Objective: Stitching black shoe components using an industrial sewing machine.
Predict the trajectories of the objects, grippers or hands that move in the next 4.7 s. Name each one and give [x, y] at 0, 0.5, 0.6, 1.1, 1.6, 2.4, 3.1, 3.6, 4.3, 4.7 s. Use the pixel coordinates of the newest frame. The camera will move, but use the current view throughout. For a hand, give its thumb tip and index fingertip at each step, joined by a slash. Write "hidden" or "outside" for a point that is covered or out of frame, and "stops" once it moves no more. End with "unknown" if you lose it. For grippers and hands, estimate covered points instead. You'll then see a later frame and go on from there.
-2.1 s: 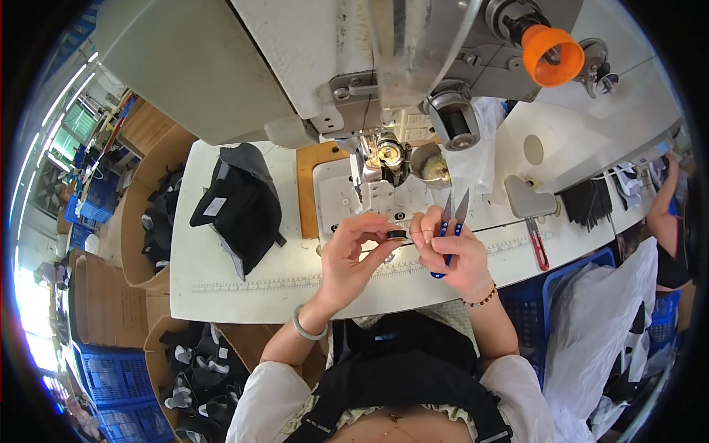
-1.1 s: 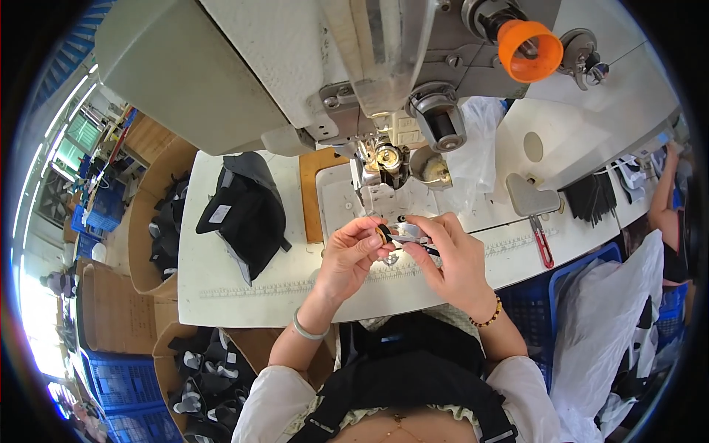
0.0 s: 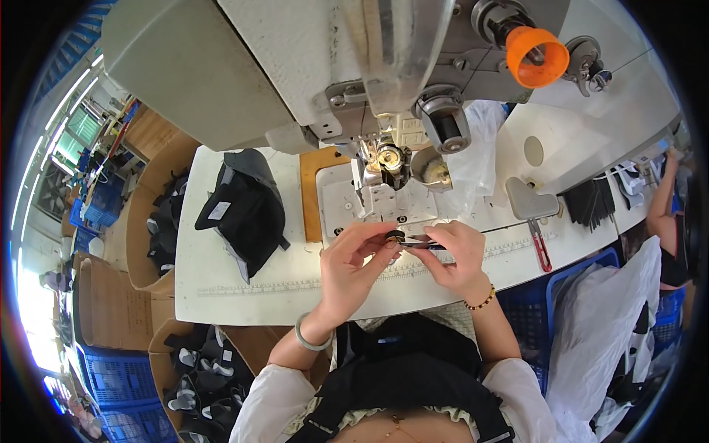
blue-handled scissors: [427, 241] [436, 236] [436, 235] [429, 244] [430, 230] [448, 230] [458, 230] [436, 237] [443, 230] [436, 239]
gold bobbin with black thread: [394, 236] [392, 230] [392, 230] [392, 236] [395, 241] [370, 223] [373, 221] [373, 223] [388, 225] [382, 227]
left hand: [391, 246]/[388, 224] [382, 242]/[386, 230] [382, 243]/[388, 231] [388, 247]/[390, 225] [387, 249]/[393, 227] [360, 226]/[367, 215] [361, 225]/[372, 217] [365, 227]/[369, 216] [373, 228]/[381, 218] [379, 236]/[378, 220]
right hand: [414, 249]/[425, 229] [409, 239]/[400, 238] [405, 239]/[399, 236] [408, 247]/[410, 238] [412, 238]/[420, 217] [413, 235]/[418, 223] [445, 217]/[438, 226] [402, 246]/[402, 231] [417, 241]/[417, 241] [407, 245]/[406, 242]

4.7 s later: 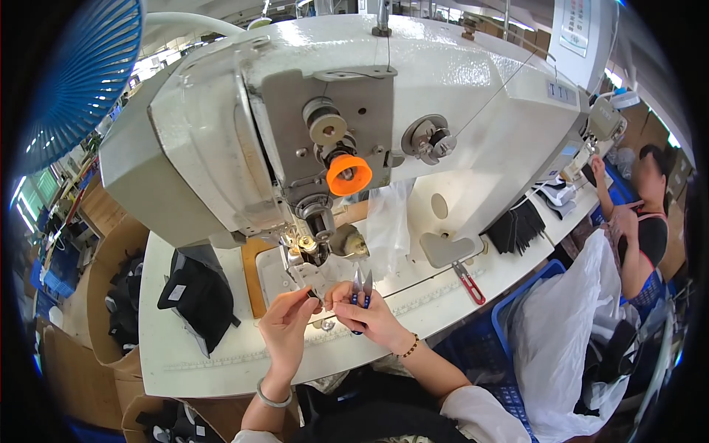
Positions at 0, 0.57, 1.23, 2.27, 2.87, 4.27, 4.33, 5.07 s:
blue-handled scissors: [360, 298] [380, 281] [364, 290] [362, 289] [355, 306] [355, 305] [358, 303] [370, 286]
gold bobbin with black thread: [314, 296] [316, 290] [321, 296] [317, 298] [316, 302] [311, 305] [312, 304] [314, 311]
left hand: [313, 304]/[309, 290] [310, 292]/[312, 286] [315, 299]/[314, 293] [316, 305]/[309, 295] [305, 299]/[306, 303] [310, 316]/[307, 298] [308, 314]/[305, 296] [311, 321]/[308, 304]
right hand: [336, 307]/[336, 305] [348, 297]/[352, 278] [336, 293]/[341, 292] [348, 286]/[345, 292] [328, 309]/[329, 299] [337, 308]/[339, 297] [338, 307]/[339, 300] [346, 286]/[349, 283]

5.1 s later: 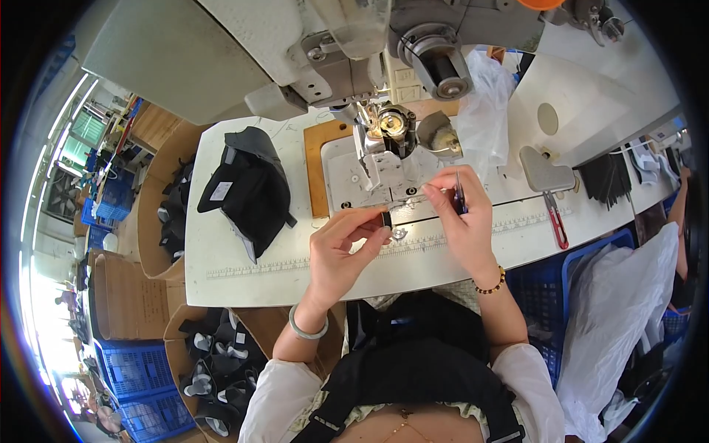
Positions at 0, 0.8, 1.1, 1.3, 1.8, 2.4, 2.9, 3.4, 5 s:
blue-handled scissors: [459, 199] [561, 210] [542, 228] [441, 254] [529, 197] [444, 226] [431, 232] [443, 219] hidden
gold bobbin with black thread: [387, 219] [342, 198] [367, 211] [394, 225] [503, 171] [409, 227] [402, 219] [391, 214] hidden
silver bobbin case: [399, 234] [399, 234] [399, 234] [399, 234] [398, 233] [396, 215] [399, 216] [396, 213] hidden
left hand: [380, 231]/[380, 210] [335, 204]/[338, 191] [358, 215]/[365, 204] [376, 222]/[389, 216] [392, 243]/[393, 233] [390, 227]/[391, 205] [391, 225]/[395, 203] [381, 213]/[391, 202] [347, 198]/[358, 199]
right hand: [430, 193]/[435, 191] [545, 189]/[543, 186] [521, 213]/[530, 194] [426, 245]/[421, 209] [498, 187]/[490, 163] [410, 240]/[401, 217] [406, 236]/[403, 206] [419, 227]/[416, 201] [400, 225]/[409, 216]

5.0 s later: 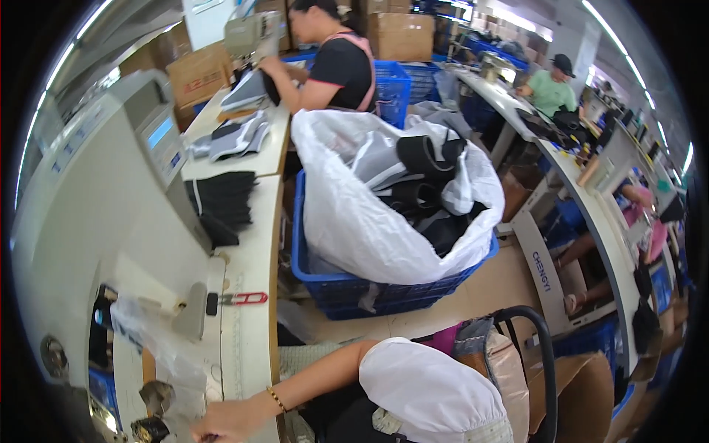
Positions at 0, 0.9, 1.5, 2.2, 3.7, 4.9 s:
blue-handled scissors: hidden hidden [212, 418] [195, 403] [160, 402] [156, 396]
gold bobbin with black thread: hidden hidden [204, 441] outside hidden [139, 429]
silver bobbin case: hidden hidden [207, 437] outside hidden [139, 429]
left hand: outside outside outside/[202, 430] outside/[195, 436] [177, 430]/[169, 429] outside
right hand: [215, 442]/[208, 434] [223, 441]/[210, 434] [210, 420]/[196, 417] [194, 419]/[186, 417] [154, 406]/[146, 408] [149, 415]/[146, 408]

